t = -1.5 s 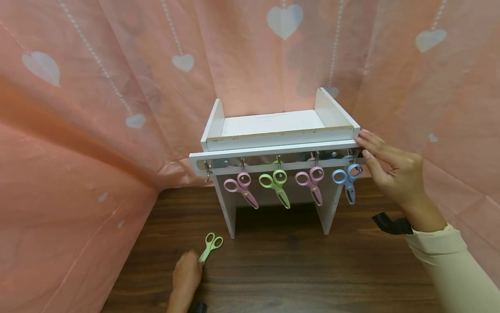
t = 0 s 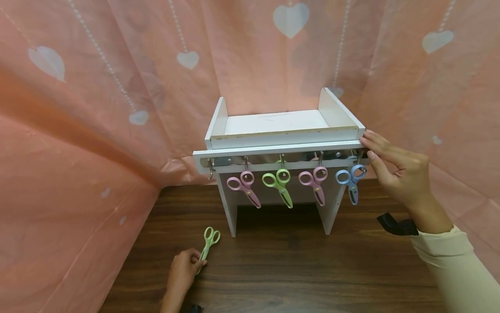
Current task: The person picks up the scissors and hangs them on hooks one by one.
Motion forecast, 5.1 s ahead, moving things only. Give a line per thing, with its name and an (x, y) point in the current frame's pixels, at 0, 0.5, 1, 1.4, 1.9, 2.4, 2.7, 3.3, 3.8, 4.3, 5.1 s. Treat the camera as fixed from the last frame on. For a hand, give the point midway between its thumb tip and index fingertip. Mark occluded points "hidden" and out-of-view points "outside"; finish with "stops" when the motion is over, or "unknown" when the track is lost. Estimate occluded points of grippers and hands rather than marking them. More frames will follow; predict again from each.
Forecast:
light green scissors: (208, 245) (208, 241) (207, 237) (208, 234) (208, 231) (209, 230) (209, 228) (209, 227) (208, 225) (206, 222) (204, 216)
left hand: (209, 260) (211, 255) (210, 252) (212, 248) (213, 244) (214, 243) (214, 241) (215, 241) (215, 239) (213, 236) (212, 230)

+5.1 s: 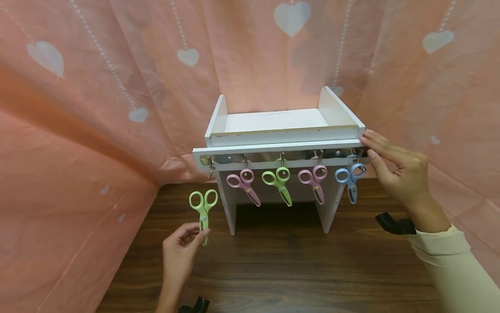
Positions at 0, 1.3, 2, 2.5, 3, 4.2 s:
light green scissors: (204, 214) (198, 203) (200, 199) (202, 197) (205, 196) (210, 190)
left hand: (211, 228) (207, 217) (209, 213) (211, 211) (213, 210) (218, 202)

